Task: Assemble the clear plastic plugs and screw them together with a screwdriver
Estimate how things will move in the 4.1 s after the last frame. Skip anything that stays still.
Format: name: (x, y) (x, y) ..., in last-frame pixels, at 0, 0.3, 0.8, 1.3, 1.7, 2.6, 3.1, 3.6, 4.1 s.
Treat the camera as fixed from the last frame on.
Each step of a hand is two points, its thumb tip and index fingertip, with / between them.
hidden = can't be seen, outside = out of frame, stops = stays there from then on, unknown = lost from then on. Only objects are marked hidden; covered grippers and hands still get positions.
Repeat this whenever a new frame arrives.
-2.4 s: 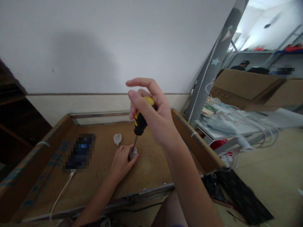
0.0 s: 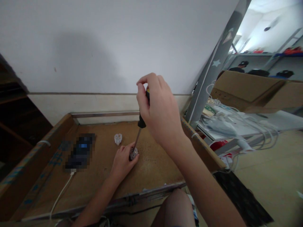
black and yellow screwdriver: (142, 120) (141, 124) (139, 125) (143, 123) (140, 121) (138, 123) (140, 120) (137, 119) (138, 122)
right hand: (139, 85)/(136, 88) (123, 91)/(130, 96) (122, 88)/(130, 102) (130, 87)/(133, 87) (133, 93)/(135, 94) (136, 121)/(124, 107) (139, 114)/(133, 103) (137, 118)/(127, 102) (135, 116)/(125, 99)

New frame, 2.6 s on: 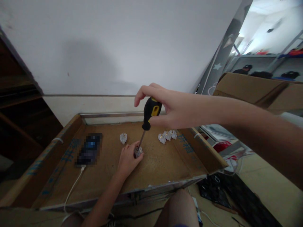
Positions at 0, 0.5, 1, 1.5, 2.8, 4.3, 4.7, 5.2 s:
right hand: (146, 119)/(136, 107) (147, 114)/(143, 104) (147, 116)/(137, 103) (145, 115)/(137, 101) (151, 118)/(140, 110) (148, 119)/(138, 109) stops

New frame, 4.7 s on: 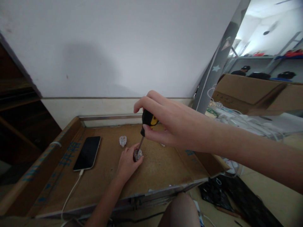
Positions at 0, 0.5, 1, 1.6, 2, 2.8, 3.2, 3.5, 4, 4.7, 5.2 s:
black and yellow screwdriver: (145, 125) (146, 125) (146, 125) (146, 125) (146, 125) (147, 127) (146, 127) (146, 127) (146, 127) (146, 126) (153, 124)
left hand: (141, 156)/(139, 145) (140, 156)/(139, 145) (140, 156)/(139, 145) (140, 156)/(139, 145) (140, 156)/(139, 145) (141, 156)/(139, 146) (141, 155)/(139, 146) (141, 156)/(139, 146) (141, 155)/(140, 146) (141, 156)/(139, 146) (135, 150)/(136, 144)
right hand: (146, 126)/(135, 115) (147, 125)/(136, 113) (147, 125)/(136, 113) (148, 125)/(136, 113) (147, 124)/(136, 114) (147, 128)/(137, 118) (145, 128)/(135, 118) (146, 127)/(136, 117) (147, 127)/(136, 117) (147, 126)/(137, 116) (157, 118)/(147, 104)

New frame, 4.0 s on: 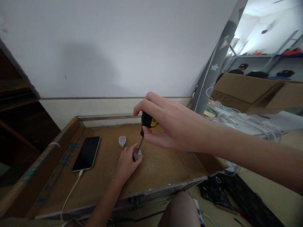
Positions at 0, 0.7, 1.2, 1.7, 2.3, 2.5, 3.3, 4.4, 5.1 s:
black and yellow screwdriver: (144, 126) (145, 125) (150, 123) (184, 142) (156, 156) (156, 154) (156, 155) (161, 151) (161, 151)
clear plastic plug cover: (137, 153) (137, 153) (138, 154) (138, 154) (138, 154) (138, 154) (138, 154) (138, 151) (141, 144)
left hand: (140, 155)/(139, 146) (140, 155)/(139, 145) (134, 150)/(135, 144) (107, 150)/(103, 141) (98, 146)/(89, 138) (99, 144)/(88, 136) (85, 157)/(82, 149) (138, 162)/(140, 144) (139, 161)/(137, 143)
right hand: (145, 126)/(135, 117) (145, 125)/(135, 115) (155, 118)/(145, 104) (196, 145)/(203, 142) (161, 164)/(158, 160) (160, 162)/(157, 159) (160, 163)/(157, 158) (138, 153)/(138, 148) (140, 144)/(141, 141)

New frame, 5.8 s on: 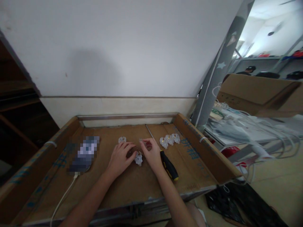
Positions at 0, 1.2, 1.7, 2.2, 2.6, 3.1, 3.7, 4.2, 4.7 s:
clear plastic plug cover: (143, 144) (147, 143) (146, 143) (147, 142) (147, 141) (148, 141) (147, 141) (146, 140) (141, 136)
left hand: (135, 151)/(136, 146) (87, 149)/(81, 142) unknown
right hand: (142, 142)/(143, 142) (146, 141)/(146, 140) (146, 141)/(145, 140) (149, 140)/(146, 137) (147, 140)/(146, 137) (148, 140)/(146, 138) (149, 138)/(146, 136) (147, 138)/(146, 135) (144, 134)/(141, 130)

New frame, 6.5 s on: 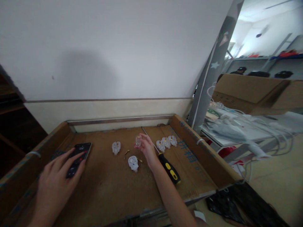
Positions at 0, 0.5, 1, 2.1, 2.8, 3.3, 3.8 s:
clear plastic plug cover: (139, 142) (141, 142) (142, 141) (139, 143) (135, 145) (134, 146) (135, 148)
small brass plug pin: (127, 153) (127, 153) (127, 153) (128, 144) (126, 142) (131, 145) hidden
right hand: (140, 140)/(140, 135) (140, 139)/(142, 136) (145, 139)/(145, 135) (143, 140)/(141, 137) (139, 143)/(135, 139) (138, 143)/(133, 141) (137, 143)/(132, 142)

